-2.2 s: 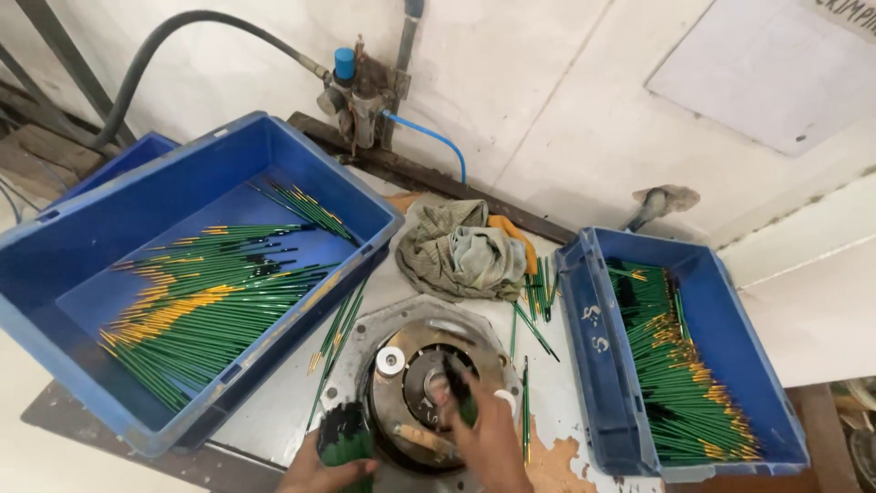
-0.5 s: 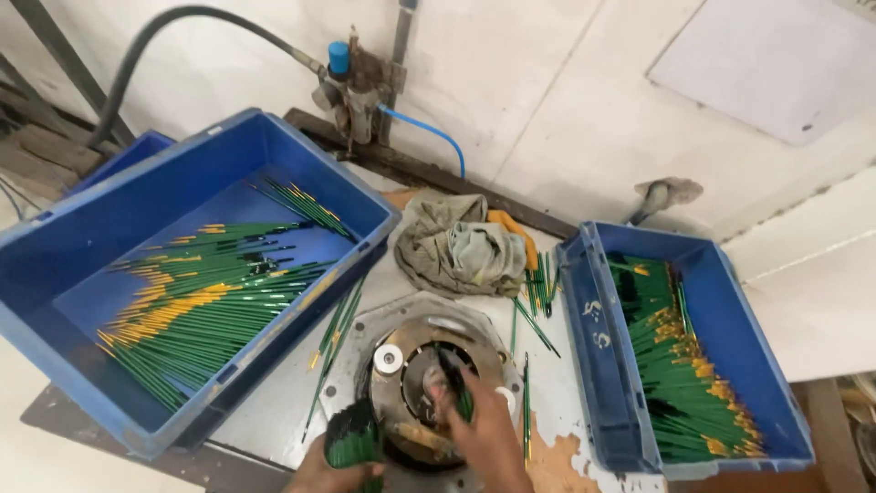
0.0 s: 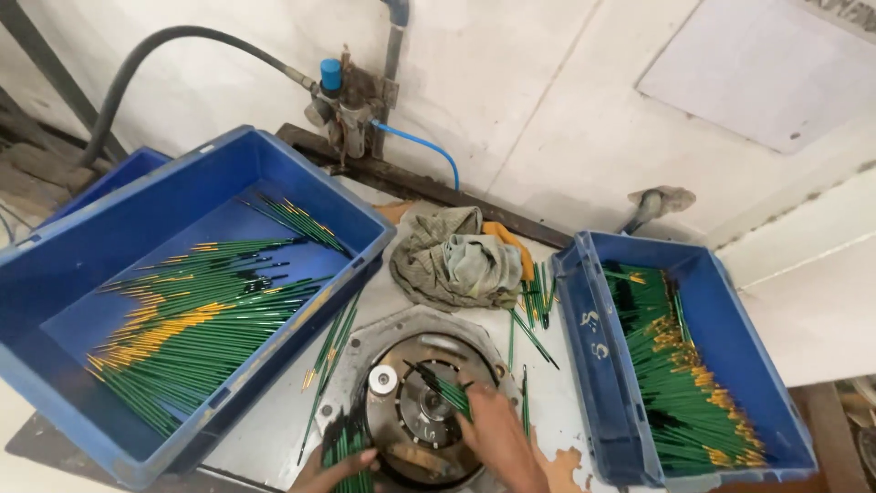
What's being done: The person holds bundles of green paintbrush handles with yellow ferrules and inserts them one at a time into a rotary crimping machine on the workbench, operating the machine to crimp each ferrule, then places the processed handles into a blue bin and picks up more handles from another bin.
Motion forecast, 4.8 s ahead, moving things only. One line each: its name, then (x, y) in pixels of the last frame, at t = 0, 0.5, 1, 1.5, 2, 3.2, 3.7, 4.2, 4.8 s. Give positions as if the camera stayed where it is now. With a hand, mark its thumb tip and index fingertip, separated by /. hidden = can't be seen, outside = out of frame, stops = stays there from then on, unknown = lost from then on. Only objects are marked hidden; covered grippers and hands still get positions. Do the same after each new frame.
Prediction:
bundle of green paintbrush handles: (348, 457) (371, 451) (344, 460) (369, 453) (339, 458) (367, 447) (334, 461) (350, 441) (361, 450)
small bundle of green paintbrush handles: (453, 397) (410, 453) (446, 392) (463, 436) (446, 397) (436, 450) (445, 387) (491, 397) (436, 428)
left hand: (370, 461)/(366, 446) (394, 476)/(394, 422) (365, 480)/(364, 457) (380, 448)/(401, 436) (362, 473)/(358, 454) (390, 473)/(397, 429) (353, 470)/(351, 451) (379, 466)/(375, 422) (382, 474)/(380, 422)
right hand: (460, 413)/(467, 396) (399, 473)/(416, 452) (453, 410)/(454, 378) (439, 443)/(441, 425) (449, 404)/(451, 387) (416, 464)/(425, 451) (448, 401)/(457, 389) (466, 395)/(476, 373) (410, 437)/(427, 404)

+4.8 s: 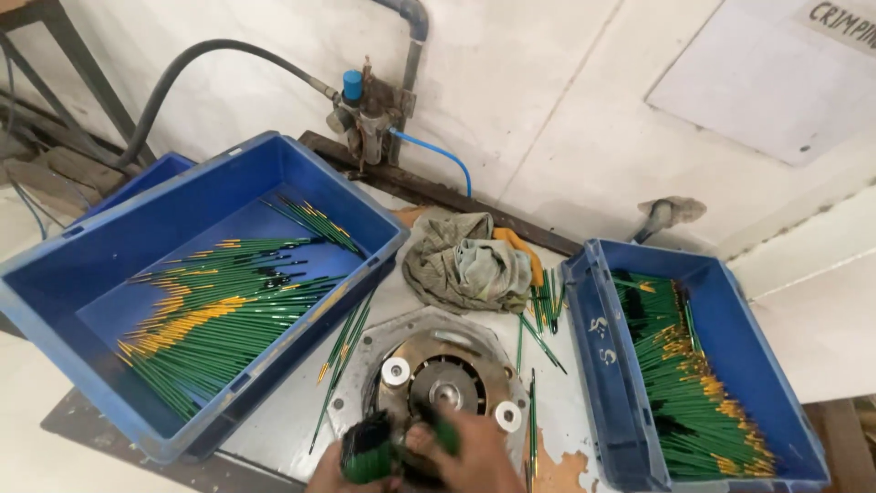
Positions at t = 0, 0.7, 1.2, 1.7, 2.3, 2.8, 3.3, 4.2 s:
bundle of green paintbrush handles: (368, 455) (349, 456) (365, 454) (360, 466) (353, 480) outside outside outside
small bundle of green paintbrush handles: (443, 433) (455, 399) (461, 405) (437, 444) (452, 407) (465, 429) (450, 437) (465, 422)
single green paintbrush handle: hidden hidden hidden hidden hidden (429, 458) (442, 418) (434, 443)
left hand: (388, 479)/(388, 427) (365, 478)/(362, 442) (386, 469)/(381, 436) unknown
right hand: (417, 441)/(435, 409) (458, 411)/(460, 390) (468, 423)/(470, 398) (419, 445)/(432, 423) (460, 421)/(463, 388) (435, 441)/(441, 446) (421, 444)/(435, 455) (432, 426)/(444, 432)

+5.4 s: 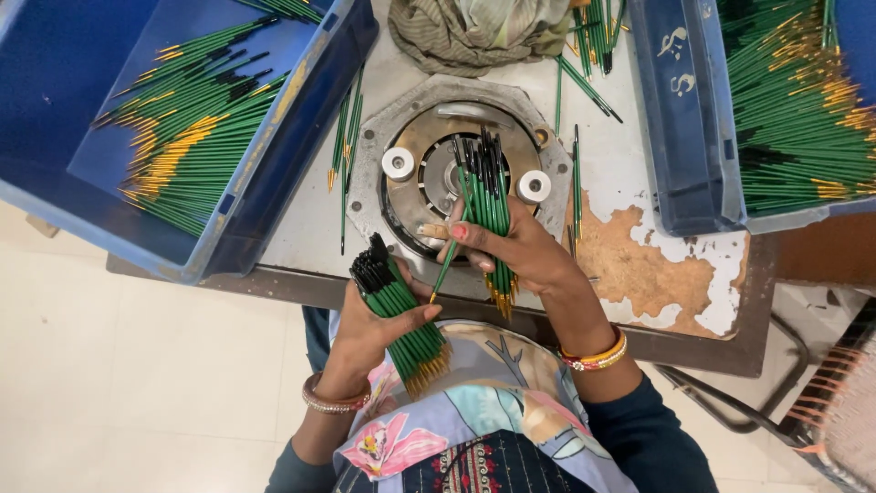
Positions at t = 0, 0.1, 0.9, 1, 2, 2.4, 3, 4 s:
bundle of green paintbrush handles: (400, 315) (400, 313) (378, 310) (387, 311) (185, 76) (178, 133) hidden hidden
small bundle of green paintbrush handles: (490, 219) (490, 219) (787, 87) (872, 102) hidden hidden hidden hidden
single green paintbrush handle: (453, 244) (452, 244) (412, 223) (422, 230) (495, 207) (463, 225) (469, 296) (425, 270)
left hand: (433, 314)/(411, 280) (431, 309)/(411, 277) (396, 291)/(386, 268) (396, 285)/(387, 267) (212, 79)/(188, 46) (223, 128)/(226, 108) (428, 265)/(435, 259) (397, 244)/(399, 250)
right hand: (456, 230)/(455, 223) (456, 226)/(459, 224) (740, 102)/(750, 60) (802, 107)/(835, 78) (500, 232)/(482, 224) (470, 247)/(452, 249) (489, 288)/(471, 315) (436, 283)/(426, 255)

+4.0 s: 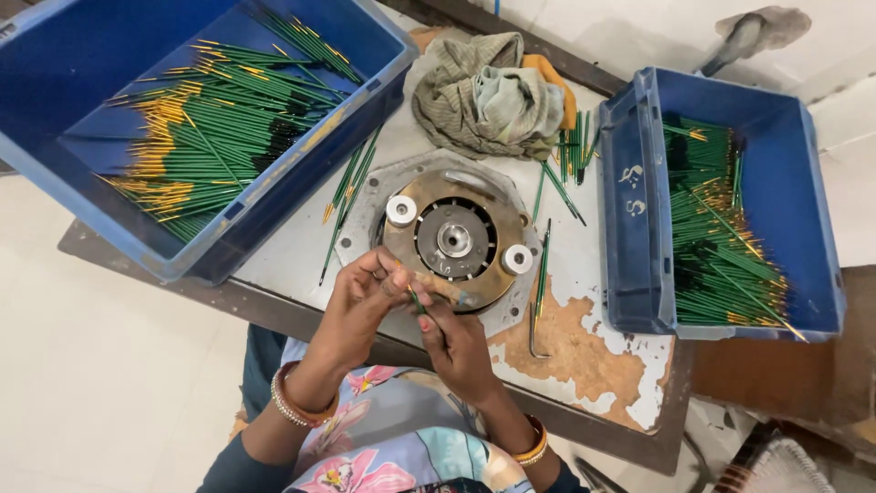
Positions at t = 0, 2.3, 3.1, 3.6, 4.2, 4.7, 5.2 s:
thick bundle of green paintbrush handles: hidden (208, 169) (188, 145) (195, 93) (206, 133) (271, 174) (301, 201)
left hand: (403, 272)/(401, 279) (228, 160)/(243, 140) (228, 161)/(241, 144) (231, 110)/(194, 55) (226, 117)/(206, 100) (199, 76)/(228, 79) (280, 102)/(315, 99)

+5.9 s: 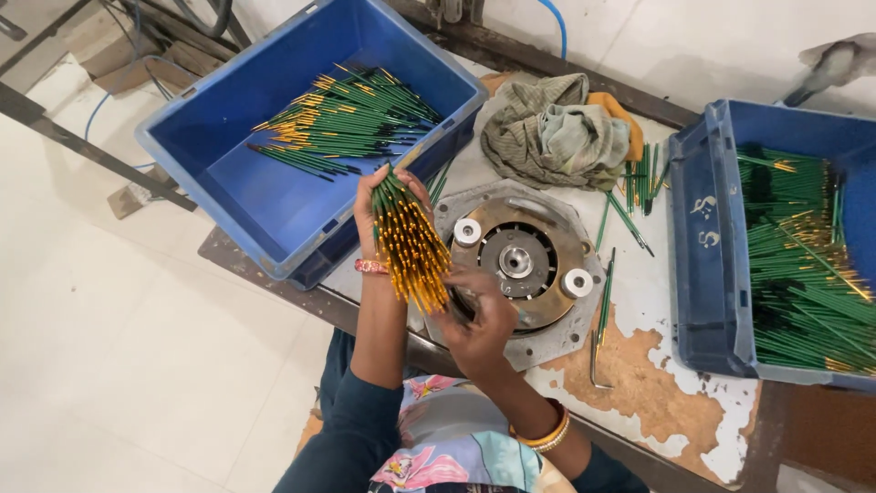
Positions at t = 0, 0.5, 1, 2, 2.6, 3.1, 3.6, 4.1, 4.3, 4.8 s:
thick bundle of green paintbrush handles: (407, 240) (396, 227) (432, 251) (434, 245) (434, 238) (421, 359) (420, 358) (463, 377) (466, 376) (453, 343)
single green paintbrush handle: hidden (531, 262) (461, 220) hidden (534, 332) (586, 257) (532, 276) (456, 301) (423, 311) hidden
left hand: (379, 163)/(386, 176) (362, 158)/(372, 170) (410, 177)/(418, 183) (405, 179)/(409, 180) (401, 173)/(407, 176) (425, 318)/(433, 316) (432, 328)/(432, 320) (489, 366)/(492, 334) (492, 375)/(490, 330) (480, 338)/(479, 303)
right hand: (439, 300)/(454, 276) (558, 281)/(573, 274) (472, 234)/(469, 224) (453, 321)/(471, 314) (580, 346)/(588, 338) (640, 254)/(630, 256) (537, 274)/(534, 272) (473, 268)/(465, 270) (434, 318)/(434, 312) (533, 313)/(532, 309)

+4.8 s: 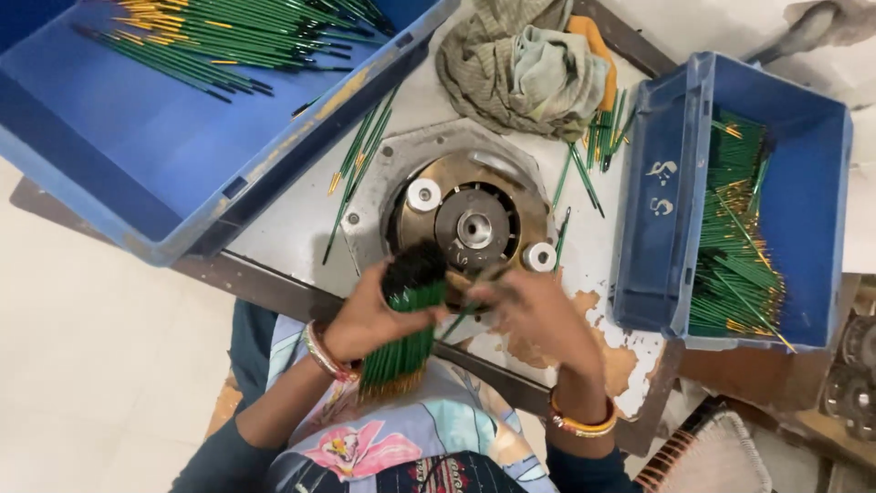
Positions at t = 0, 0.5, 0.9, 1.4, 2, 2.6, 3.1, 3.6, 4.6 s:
thick bundle of green paintbrush handles: (405, 325) (367, 337) (379, 321) (370, 339) (384, 340) (359, 326) (383, 311) (386, 322) (391, 306)
small bunch of green paintbrush handles: (475, 304) (498, 241) (529, 280) (504, 246) (446, 315) (493, 234) (549, 293) (470, 297) (439, 304)
left hand: (438, 321)/(437, 277) (396, 303)/(394, 280) (410, 309)/(409, 270) (394, 313)/(391, 278) (413, 342)/(431, 289) (381, 302)/(376, 263) (419, 313)/(418, 278) (422, 327)/(429, 280) (418, 319)/(420, 261)
right hand: (497, 290)/(495, 283) (498, 240)/(492, 238) (503, 280)/(497, 278) (500, 258)/(502, 239) (452, 334)/(444, 307) (495, 245)/(497, 233) (535, 289)/(522, 287) (485, 312)/(484, 289) (452, 308)/(454, 282)

